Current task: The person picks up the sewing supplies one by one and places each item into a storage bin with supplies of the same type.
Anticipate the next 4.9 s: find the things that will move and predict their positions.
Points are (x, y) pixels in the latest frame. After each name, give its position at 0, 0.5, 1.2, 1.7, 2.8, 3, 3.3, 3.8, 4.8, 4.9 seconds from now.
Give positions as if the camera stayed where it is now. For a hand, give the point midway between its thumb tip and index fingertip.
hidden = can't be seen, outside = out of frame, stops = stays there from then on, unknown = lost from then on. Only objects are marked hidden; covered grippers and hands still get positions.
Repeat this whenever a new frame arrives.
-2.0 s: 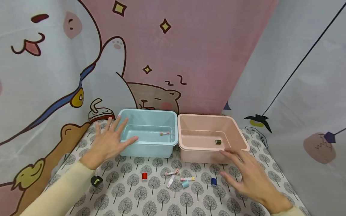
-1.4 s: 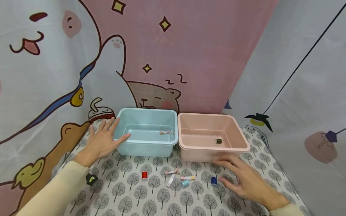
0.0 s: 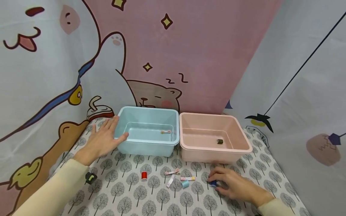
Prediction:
dark blue thread spool: (214, 183) (215, 183) (218, 172) (220, 157) (224, 131) (224, 129) (222, 125) (220, 122) (203, 139) (203, 139)
right hand: (215, 186) (216, 186) (220, 175) (221, 159) (225, 133) (224, 130) (223, 127) (221, 123) stops

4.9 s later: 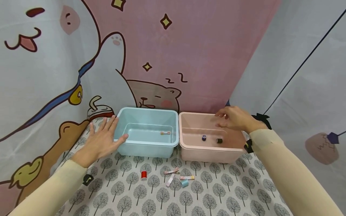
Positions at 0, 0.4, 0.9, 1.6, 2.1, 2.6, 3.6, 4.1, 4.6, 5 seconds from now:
right hand: (220, 121) (221, 121) (222, 123) (220, 136) (217, 145) (211, 154) (198, 174) (192, 182) (187, 186) (186, 187)

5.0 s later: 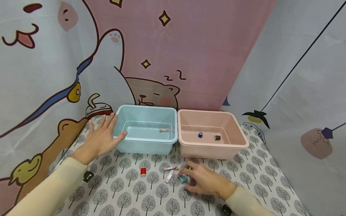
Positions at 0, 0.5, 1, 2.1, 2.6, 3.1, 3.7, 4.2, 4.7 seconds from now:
light blue thread spool: (184, 179) (184, 179) (184, 178) (191, 169) (195, 158) (200, 148) (205, 136) (208, 125) (212, 119)
right hand: (185, 183) (185, 183) (186, 183) (192, 173) (197, 162) (202, 151) (208, 138) (211, 127) (214, 121)

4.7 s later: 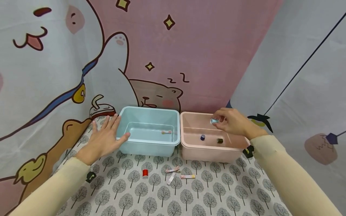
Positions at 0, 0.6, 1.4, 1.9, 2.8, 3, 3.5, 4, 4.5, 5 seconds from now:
light blue thread spool: (215, 121) (217, 119) (213, 136) stops
right hand: (217, 123) (220, 121) (220, 120) (221, 121) (219, 125) (218, 127) (215, 134) (211, 140) (207, 146) (203, 153)

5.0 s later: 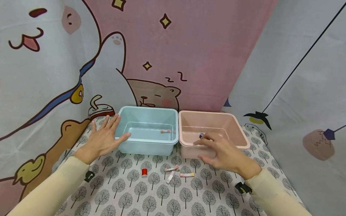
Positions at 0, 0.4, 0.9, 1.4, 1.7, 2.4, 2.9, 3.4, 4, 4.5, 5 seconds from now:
right hand: (201, 152) (196, 157) (192, 166) (188, 174) (187, 175) stops

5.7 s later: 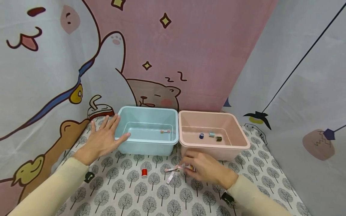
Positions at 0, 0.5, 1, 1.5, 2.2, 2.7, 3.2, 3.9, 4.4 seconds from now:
pink and white packet with yellow end: (186, 167) (183, 159) (178, 148) (172, 136) (163, 123) (158, 118) (155, 114) (154, 136) (154, 136)
right hand: (186, 170) (183, 162) (177, 150) (171, 138) (161, 125) (156, 118) (153, 114) stops

